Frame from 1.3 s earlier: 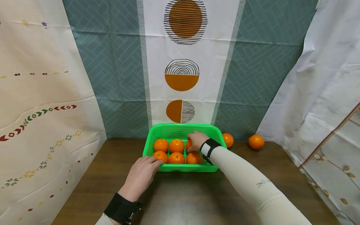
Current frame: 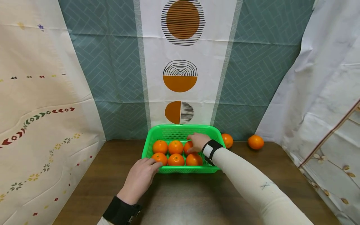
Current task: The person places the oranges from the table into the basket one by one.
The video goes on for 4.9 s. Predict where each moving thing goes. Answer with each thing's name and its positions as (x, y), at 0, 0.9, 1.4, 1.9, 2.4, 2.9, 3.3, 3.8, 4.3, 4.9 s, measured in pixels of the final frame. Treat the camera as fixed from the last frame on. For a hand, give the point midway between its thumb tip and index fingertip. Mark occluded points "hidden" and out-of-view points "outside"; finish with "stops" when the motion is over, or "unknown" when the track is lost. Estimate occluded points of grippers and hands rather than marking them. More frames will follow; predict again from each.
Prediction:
right hand: (186, 146) (189, 142) (198, 145) (211, 149) (224, 151) (236, 151) (242, 150) (245, 146) (247, 142) (248, 140)

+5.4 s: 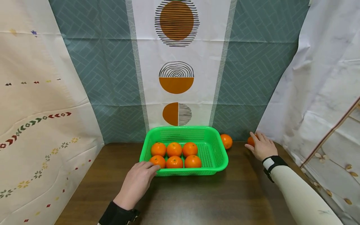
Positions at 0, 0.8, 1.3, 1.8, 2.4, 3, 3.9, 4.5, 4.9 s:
orange: (254, 141) (254, 141) (254, 141) (254, 141) (255, 142) (257, 143) (251, 144) (248, 146) (244, 147)
right hand: (247, 139) (245, 139) (245, 138) (246, 142) (251, 142) (252, 144) (246, 145) (243, 146) (239, 147)

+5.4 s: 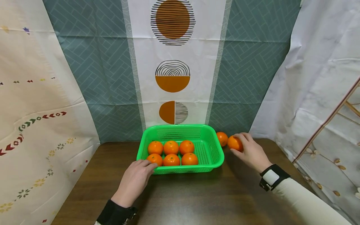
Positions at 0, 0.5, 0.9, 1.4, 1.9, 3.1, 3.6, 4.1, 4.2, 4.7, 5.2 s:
orange: (236, 144) (229, 144) (222, 145) (213, 146) (207, 149) (205, 158) (204, 160) stops
right hand: (231, 144) (226, 144) (220, 146) (209, 146) (203, 149) (202, 158) (201, 161) (202, 161) (202, 161) (200, 159) (200, 155)

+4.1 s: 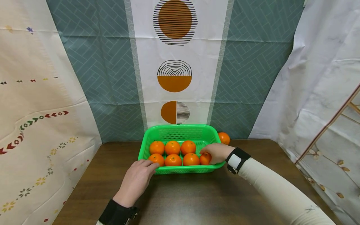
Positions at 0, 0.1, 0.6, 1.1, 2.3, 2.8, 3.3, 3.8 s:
right hand: (204, 159) (204, 159) (203, 158) (202, 153) (216, 144) (219, 139) (222, 134) (223, 132)

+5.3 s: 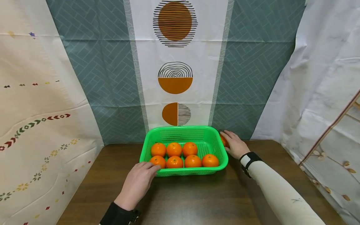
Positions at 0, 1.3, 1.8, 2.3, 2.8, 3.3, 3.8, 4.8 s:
orange: (225, 141) (226, 143) (229, 144) (233, 146) (235, 150) (235, 154) stops
right hand: (220, 141) (221, 143) (223, 144) (227, 146) (229, 150) (229, 155) stops

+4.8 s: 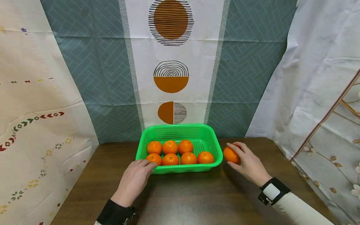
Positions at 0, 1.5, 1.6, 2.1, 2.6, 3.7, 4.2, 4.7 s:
orange: (232, 154) (210, 141) (208, 141) (204, 142) (202, 143) (201, 147) stops
right hand: (226, 155) (204, 142) (202, 142) (198, 142) (197, 143) (195, 146) stops

